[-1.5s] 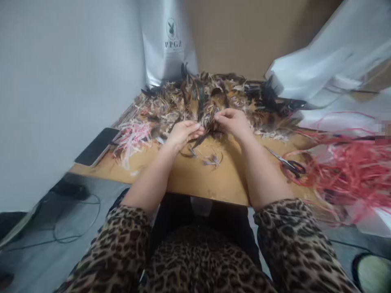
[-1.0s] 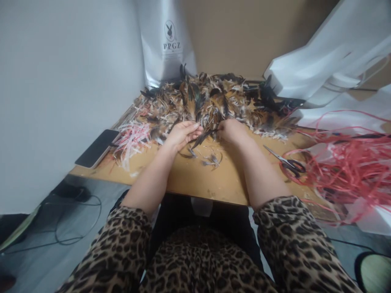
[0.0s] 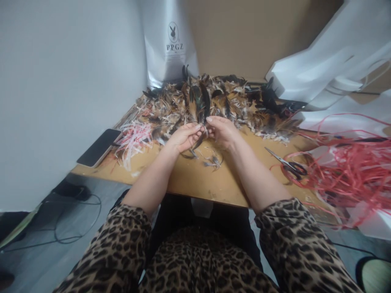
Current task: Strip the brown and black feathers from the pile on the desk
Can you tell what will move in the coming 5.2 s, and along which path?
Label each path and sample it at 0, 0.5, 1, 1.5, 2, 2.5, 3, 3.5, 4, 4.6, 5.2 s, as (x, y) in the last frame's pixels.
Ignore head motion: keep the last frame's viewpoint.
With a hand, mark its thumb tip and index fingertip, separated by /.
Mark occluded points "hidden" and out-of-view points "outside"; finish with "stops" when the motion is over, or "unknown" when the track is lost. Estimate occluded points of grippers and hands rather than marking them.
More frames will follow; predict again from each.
bunch of brown and black feathers: (195, 106) (194, 104) (200, 106) (186, 104) (167, 96) (169, 97) (174, 99) (194, 107) (195, 108) (194, 106) (198, 106)
curved dark feather: (206, 103) (214, 111) (214, 112) hidden hidden hidden hidden hidden hidden hidden hidden
long black and brown feather: (200, 141) (200, 141) (200, 141) (200, 141) (200, 141) (196, 142) (187, 142) (216, 113) (215, 111) (211, 107) hidden
left hand: (201, 127)/(201, 127) (201, 125)/(201, 126) (205, 129)/(204, 131) (194, 118)/(193, 121) (181, 109)/(180, 112) (181, 110)/(181, 114) (186, 112)/(185, 115) (199, 127)/(199, 127) (200, 126)/(200, 128) (200, 125)/(200, 126) (202, 128)/(202, 129)
right hand: (206, 119)/(207, 121) (203, 121)/(208, 123) (201, 123)/(206, 125) (207, 121)/(209, 125) (194, 139)/(193, 138) (206, 135)/(202, 136) (204, 135)/(203, 138) (216, 114)/(223, 116) (214, 113)/(213, 115) (202, 120)/(206, 125) (201, 121)/(205, 125)

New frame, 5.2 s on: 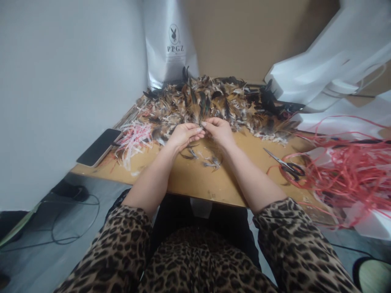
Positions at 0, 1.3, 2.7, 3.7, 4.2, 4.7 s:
bunch of brown and black feathers: (198, 107) (194, 107) (122, 95) (159, 95) (160, 96) (200, 109)
short dark feather: hidden hidden (176, 128) (208, 120) (215, 117) (213, 111)
left hand: (203, 129)/(202, 130) (202, 126)/(200, 128) (143, 102)/(149, 106) (173, 108)/(172, 111) (174, 109)/(174, 112) (206, 132)/(206, 135)
right hand: (201, 122)/(205, 125) (198, 129)/(197, 125) (184, 129)/(183, 130) (210, 127)/(212, 125) (219, 122)/(218, 115) (203, 127)/(206, 131)

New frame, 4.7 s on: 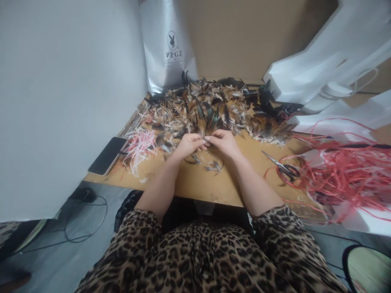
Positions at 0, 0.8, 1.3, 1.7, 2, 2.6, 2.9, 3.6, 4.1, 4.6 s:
bunch of brown and black feathers: (202, 120) (205, 120) (206, 118) (200, 120) (201, 120) (197, 119) (197, 119) (199, 120) (197, 119) (190, 119)
glossy black feather: hidden hidden hidden hidden hidden (218, 101) (218, 101) (220, 101) (221, 100) (203, 138)
left hand: (208, 141)/(208, 144) (210, 141)/(210, 142) (207, 139)/(208, 141) (204, 136)/(205, 138) (205, 137)/(205, 139) (202, 132)/(203, 135) (202, 133)/(202, 135) (202, 135)/(204, 136) (202, 135)/(203, 136) (199, 133)/(201, 133)
right hand: (205, 137)/(208, 139) (207, 136)/(209, 140) (206, 136)/(209, 137) (204, 140)/(203, 135) (203, 141)/(203, 136) (228, 115)/(226, 115) (225, 105)/(227, 103) (229, 103)/(229, 103) (234, 86)/(229, 85) (210, 146)/(206, 144)

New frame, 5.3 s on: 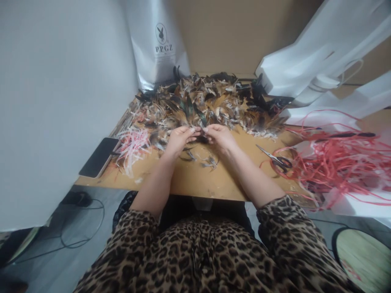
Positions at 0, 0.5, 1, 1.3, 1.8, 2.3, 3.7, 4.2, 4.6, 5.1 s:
bunch of brown and black feathers: (188, 112) (193, 113) (196, 112) (198, 110) (183, 105) (166, 104) (192, 114) (198, 117) stops
broad dark feather: hidden hidden hidden hidden hidden (216, 131) (211, 118) (207, 119) hidden hidden
left hand: (197, 129)/(197, 131) (200, 132)/(200, 134) (201, 134)/(200, 136) (204, 134)/(202, 138) (190, 124)/(190, 127) (181, 119)/(182, 121) (201, 133)/(201, 135) stops
right hand: (203, 128)/(206, 131) (200, 128)/(202, 130) (199, 129)/(202, 130) (201, 129)/(204, 132) (215, 121)/(215, 122) (217, 126)/(218, 127) (208, 130)/(212, 131) (204, 131)/(208, 132) stops

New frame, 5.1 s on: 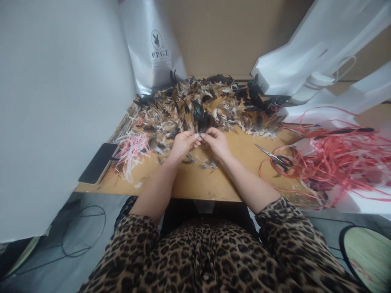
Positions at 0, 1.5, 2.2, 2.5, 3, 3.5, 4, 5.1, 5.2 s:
bunch of brown and black feathers: (195, 116) (201, 117) (176, 108) (176, 108) (167, 107) (149, 108) (143, 108) (172, 111) (175, 113)
broad dark brown feather: hidden hidden hidden hidden hidden hidden (192, 145) (197, 135) (199, 134)
left hand: (200, 134)/(198, 138) (203, 138)/(203, 141) (185, 125)/(185, 129) (184, 125)/(186, 129) (180, 123)/(179, 127) (165, 118)/(164, 122) (158, 117)/(159, 120) (183, 128)/(181, 132) (185, 130)/(183, 133)
right hand: (201, 134)/(205, 135) (201, 134)/(204, 137) (217, 126)/(218, 127) (219, 124)/(218, 126) (220, 128)/(218, 124) (209, 135)/(205, 133) (201, 146)/(198, 146) (208, 135)/(208, 134) (210, 134)/(210, 133)

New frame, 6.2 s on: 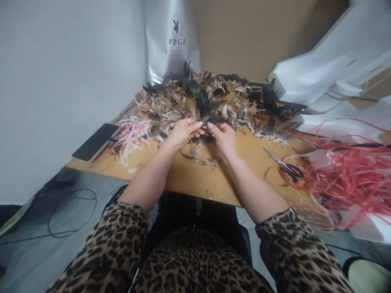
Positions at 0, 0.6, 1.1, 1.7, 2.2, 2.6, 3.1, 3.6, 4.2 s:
bunch of brown and black feathers: (198, 102) (201, 105) (207, 105) (154, 88) (148, 88) (144, 89) (153, 88) (158, 90) (173, 94)
broad dark brown feather: (215, 120) (221, 113) (221, 115) hidden hidden hidden hidden hidden hidden
dark feather with downy base: hidden hidden hidden (175, 128) (174, 124) (176, 118) (199, 121) (203, 117) (207, 103)
left hand: (204, 123)/(204, 126) (206, 125)/(206, 129) (209, 128)/(208, 132) (166, 100)/(167, 107) (161, 99)/(163, 106) (156, 99)/(159, 105) (164, 100)/(165, 107) (172, 102)/(173, 109) (183, 109)/(183, 114)
right hand: (208, 123)/(209, 127) (212, 122)/(214, 126) (208, 125)/(212, 130) (183, 133)/(180, 134) (181, 123)/(180, 124) (187, 119)/(189, 120) (201, 103)/(205, 109) (209, 121)/(210, 121) (216, 99)/(218, 105)

